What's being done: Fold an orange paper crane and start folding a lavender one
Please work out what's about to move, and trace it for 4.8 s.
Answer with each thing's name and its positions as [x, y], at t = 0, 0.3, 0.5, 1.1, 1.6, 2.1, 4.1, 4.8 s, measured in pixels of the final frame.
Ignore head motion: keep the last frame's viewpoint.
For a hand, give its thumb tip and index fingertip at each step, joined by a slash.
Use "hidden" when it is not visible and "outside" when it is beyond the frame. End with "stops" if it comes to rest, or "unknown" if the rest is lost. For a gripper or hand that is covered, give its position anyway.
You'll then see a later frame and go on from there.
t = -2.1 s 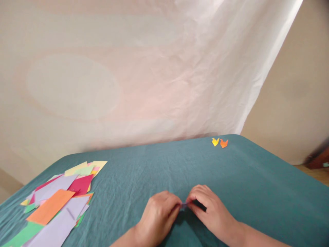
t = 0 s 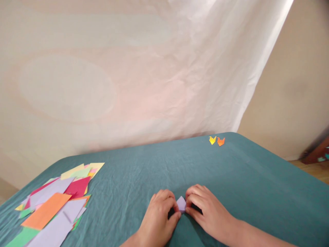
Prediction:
small folded lavender paper: [181, 204] [181, 204] [181, 204] [181, 204] [181, 205] [181, 205] [181, 207] [184, 216]
left hand: [178, 214]/[179, 215] [178, 207]/[179, 213] stops
right hand: [187, 207]/[188, 211] [188, 206]/[188, 210] [188, 206]/[188, 209] [188, 206]/[188, 209] [188, 206]/[188, 208] [188, 208]/[188, 209] [189, 201]/[178, 198] [186, 209]/[185, 213]

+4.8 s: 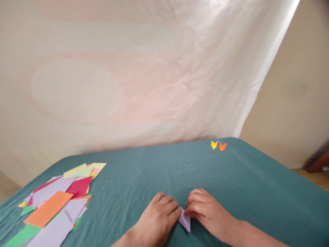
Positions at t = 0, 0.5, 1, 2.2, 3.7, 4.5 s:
small folded lavender paper: [185, 219] [184, 211] [184, 211] [184, 210] [187, 220] [187, 219]
left hand: [177, 218]/[184, 214] [181, 223]/[185, 224] [176, 216]/[183, 213] [180, 212]/[185, 218] [186, 223]/[186, 222] [185, 222]/[190, 227]
right hand: [188, 213]/[186, 216] [189, 216]/[191, 222] [188, 215]/[189, 216] [191, 210]/[191, 212] stops

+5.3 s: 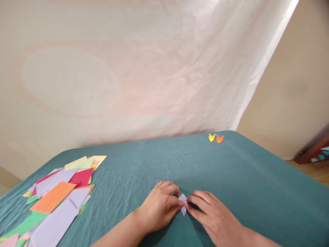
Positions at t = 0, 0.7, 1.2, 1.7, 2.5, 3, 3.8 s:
left hand: [182, 207]/[185, 209] [182, 213]/[182, 215] [179, 219]/[186, 220] [179, 219]/[188, 219] [178, 210]/[189, 212] [179, 221]/[189, 213] [181, 225]/[190, 216]
right hand: [196, 215]/[184, 207] [197, 220]/[186, 214] [197, 220]/[186, 214] [197, 223]/[187, 215] [196, 220]/[185, 213] [197, 219]/[185, 210] [200, 212]/[185, 200]

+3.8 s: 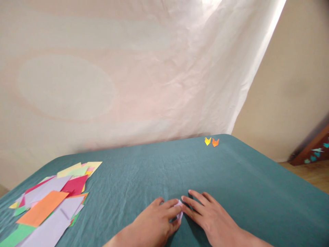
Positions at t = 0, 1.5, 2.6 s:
small folded lavender paper: [179, 209] [176, 211] [174, 214]
left hand: [176, 232]/[186, 222] [166, 234]/[182, 236] [169, 241]/[178, 240]
right hand: [196, 218]/[181, 207] [189, 230]/[178, 219] [182, 234]/[174, 222]

